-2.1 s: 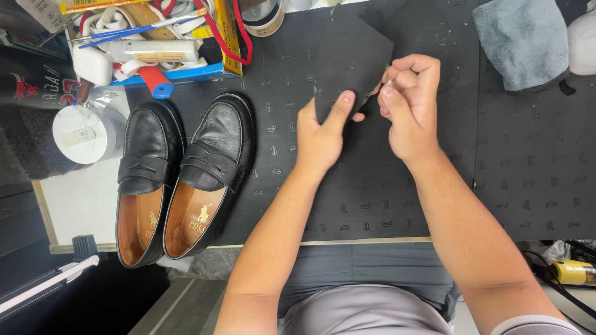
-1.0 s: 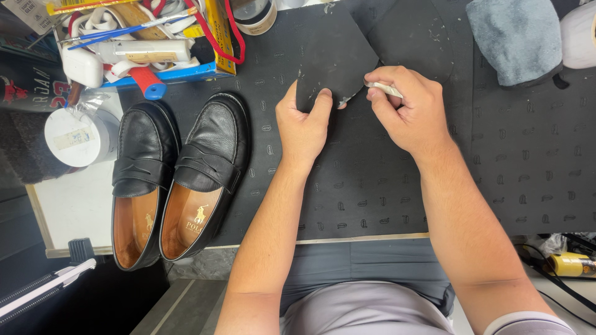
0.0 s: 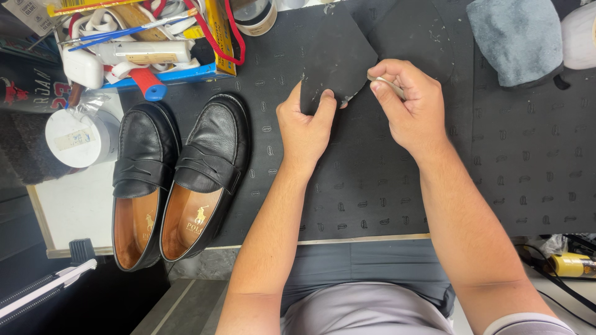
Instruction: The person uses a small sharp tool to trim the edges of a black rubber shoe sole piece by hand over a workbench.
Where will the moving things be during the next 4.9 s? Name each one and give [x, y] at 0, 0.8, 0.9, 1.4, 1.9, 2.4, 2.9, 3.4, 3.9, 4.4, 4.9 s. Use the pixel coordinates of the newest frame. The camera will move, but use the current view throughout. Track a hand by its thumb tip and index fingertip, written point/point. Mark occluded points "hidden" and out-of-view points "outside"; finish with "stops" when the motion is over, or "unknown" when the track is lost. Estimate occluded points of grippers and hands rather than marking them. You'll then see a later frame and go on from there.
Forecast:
black rubber sole piece: [335, 55] [338, 59] [336, 59] [326, 54] [325, 50] [323, 54] [322, 55] [322, 55] [322, 56] [318, 57] [363, 72]
small white-handled knife: [388, 85] [382, 93] [384, 93] [385, 91] [374, 96] [377, 94] [369, 98] [369, 98] [373, 96] [375, 95] [417, 77]
left hand: [329, 92]/[335, 86] [324, 93]/[329, 78] [325, 93]/[329, 79] [338, 97]/[335, 88] [344, 90]/[348, 89] [343, 92]/[346, 89] [343, 90]/[345, 90] [343, 90]/[345, 90] [344, 92]/[346, 89] [341, 87]/[342, 83] [348, 97]/[353, 96]
right hand: [373, 82]/[371, 74] [370, 93]/[368, 81] [372, 92]/[369, 81] [372, 90]/[367, 81] [364, 96]/[359, 88] [366, 94]/[363, 83] [359, 98]/[356, 88] [360, 97]/[355, 89] [361, 95]/[358, 87] [366, 97]/[363, 83] [390, 80]/[422, 40]

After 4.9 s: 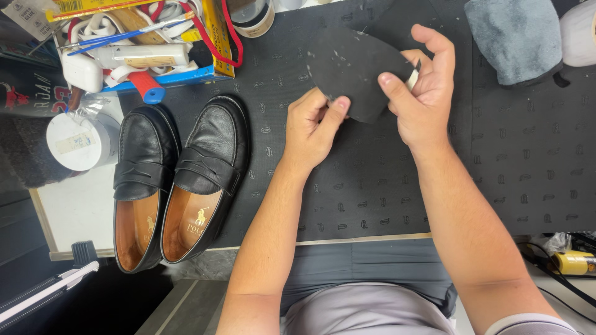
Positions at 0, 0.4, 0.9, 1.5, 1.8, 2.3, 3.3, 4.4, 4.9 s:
black rubber sole piece: [359, 73] [349, 79] [355, 49] [306, 72] [312, 73] [316, 76] [309, 75] stops
small white-handled knife: [413, 77] [420, 81] [408, 83] [371, 96] [373, 94] [372, 91] [372, 93] [368, 90] [368, 89]
left hand: [345, 98]/[350, 97] [328, 92]/[327, 75] [325, 129]/[333, 69] [331, 93]/[331, 85] [336, 95]/[333, 88] [338, 97]/[336, 89] [338, 92]/[335, 85] stops
right hand: [386, 81]/[417, 40] [391, 74]/[407, 49] [384, 86]/[398, 75] [362, 100]/[364, 90] [362, 100]/[364, 90] [361, 98]/[362, 88] [359, 92]/[356, 79] [360, 89]/[359, 77] [361, 87]/[359, 76]

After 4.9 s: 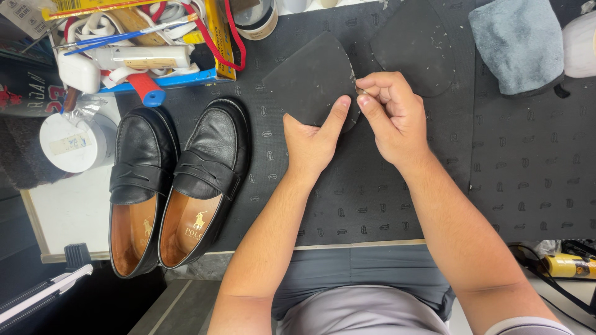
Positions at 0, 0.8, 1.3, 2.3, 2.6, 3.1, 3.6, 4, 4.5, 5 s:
black rubber sole piece: [314, 82] [313, 81] [312, 83] [315, 84] [320, 86] [324, 86] stops
small white-handled knife: [371, 98] [374, 96] [371, 98] [371, 95] [382, 100] stops
left hand: [345, 99]/[341, 94] [343, 98]/[340, 94] [344, 100]/[341, 94] [336, 106]/[335, 93] [336, 111]/[335, 100] [341, 103]/[340, 100] stops

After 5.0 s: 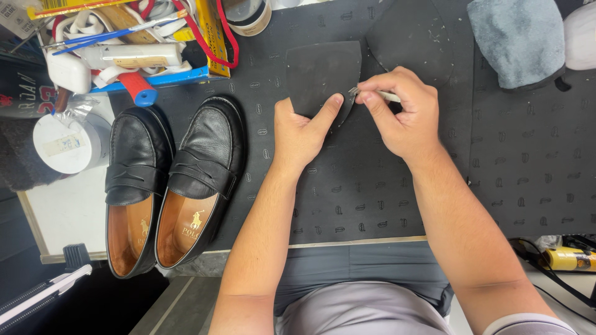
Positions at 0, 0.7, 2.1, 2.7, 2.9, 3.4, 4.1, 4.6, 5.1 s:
black rubber sole piece: [323, 81] [326, 82] [330, 86] [332, 87] [333, 87] [328, 84] [330, 85] [332, 89] [335, 88]
left hand: [338, 97]/[339, 96] [338, 98]/[339, 96] [342, 102]/[340, 102] [343, 104]/[341, 104] [344, 104]/[342, 106] [343, 100]/[340, 104] [344, 102]/[341, 104] [347, 104]/[344, 107] [350, 106]/[347, 109]
right hand: [364, 91]/[363, 87] [366, 87]/[365, 85] [366, 94]/[368, 91] [359, 93]/[369, 94] [360, 91]/[373, 95] [368, 94]/[374, 91] [366, 96]/[373, 91] [366, 92]/[377, 94] [370, 94]/[381, 99]

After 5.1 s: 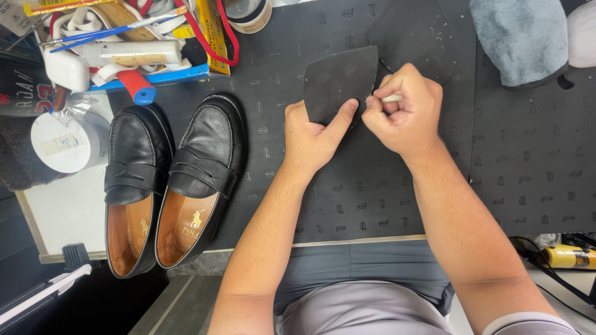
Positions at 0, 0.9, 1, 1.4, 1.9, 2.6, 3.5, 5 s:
black rubber sole piece: [339, 85] [356, 64] [351, 73] [355, 100] stops
small white-handled knife: [387, 99] [400, 98] [398, 113] [402, 129] [387, 131] [386, 121] stops
left hand: [353, 103]/[350, 106] [364, 114]/[338, 66] [365, 108]/[342, 66] [356, 111]/[344, 95] [355, 118]/[345, 102] stops
right hand: [374, 91]/[385, 96] [397, 76]/[394, 73] [393, 91]/[390, 91] [380, 137]/[384, 125] [375, 136]/[380, 128] [380, 123]/[371, 113] [375, 124]/[367, 117] [384, 121]/[374, 116]

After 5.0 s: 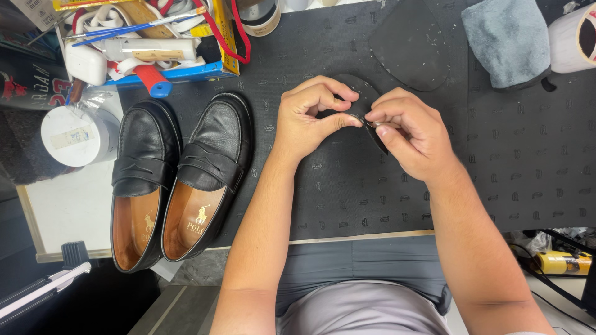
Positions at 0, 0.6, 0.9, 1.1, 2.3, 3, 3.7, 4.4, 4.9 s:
black rubber sole piece: [357, 105] [357, 106] [356, 106] [356, 105] hidden [357, 105] [374, 86] [393, 79] [391, 84]
small white-handled knife: [385, 125] [384, 125] [383, 124] [382, 123] [384, 126] [383, 123] [445, 100] [403, 129] [407, 134]
right hand: [381, 125]/[373, 119] [377, 126]/[368, 122] [376, 126]/[369, 122] [375, 125]/[368, 121] [375, 124]/[368, 119] [374, 126]/[367, 121] [442, 90]/[442, 80] [378, 116]/[370, 113] [376, 119]/[367, 123]

